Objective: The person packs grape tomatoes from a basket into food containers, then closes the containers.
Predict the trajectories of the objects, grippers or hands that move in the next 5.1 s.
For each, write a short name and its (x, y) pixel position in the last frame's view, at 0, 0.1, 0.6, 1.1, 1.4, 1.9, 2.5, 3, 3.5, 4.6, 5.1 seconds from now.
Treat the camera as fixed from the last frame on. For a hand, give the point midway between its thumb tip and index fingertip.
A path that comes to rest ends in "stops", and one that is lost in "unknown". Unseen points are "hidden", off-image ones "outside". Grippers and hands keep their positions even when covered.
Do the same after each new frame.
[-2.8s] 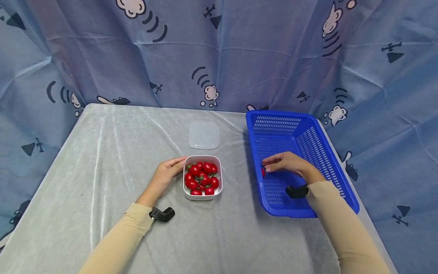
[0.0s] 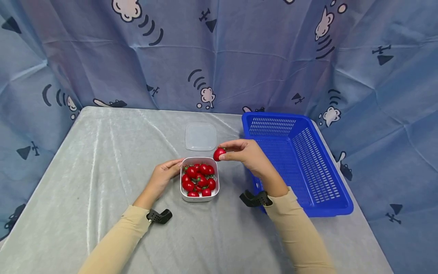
red grape tomato: (220, 155) (214, 157) (194, 167) (188, 176) stops
translucent square plastic lid: (201, 136) (201, 136) (201, 136) (201, 136) (201, 136) (201, 136) (201, 136) (200, 137) (197, 132) (197, 146) (196, 161)
left hand: (191, 162) (191, 162) (191, 161) (191, 161) (191, 161) (191, 161) (190, 133) (193, 136) (190, 132) (184, 150) (186, 163)
right hand: (227, 152) (221, 154) (201, 165) (195, 173) (201, 159) (219, 130) (226, 137) (220, 138) (221, 132) (222, 146) (223, 156)

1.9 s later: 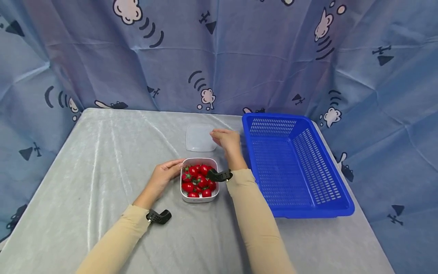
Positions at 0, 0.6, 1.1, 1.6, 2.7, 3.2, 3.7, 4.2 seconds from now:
translucent square plastic lid: (201, 138) (201, 138) (200, 138) (197, 133) (197, 147) (196, 162) (199, 172) hidden
left hand: (191, 162) (190, 134) (193, 137) (190, 132) (184, 151) (186, 163) (190, 173) unknown
right hand: (219, 131) (226, 138) (220, 139) (221, 133) (222, 147) (223, 157) (224, 169) unknown

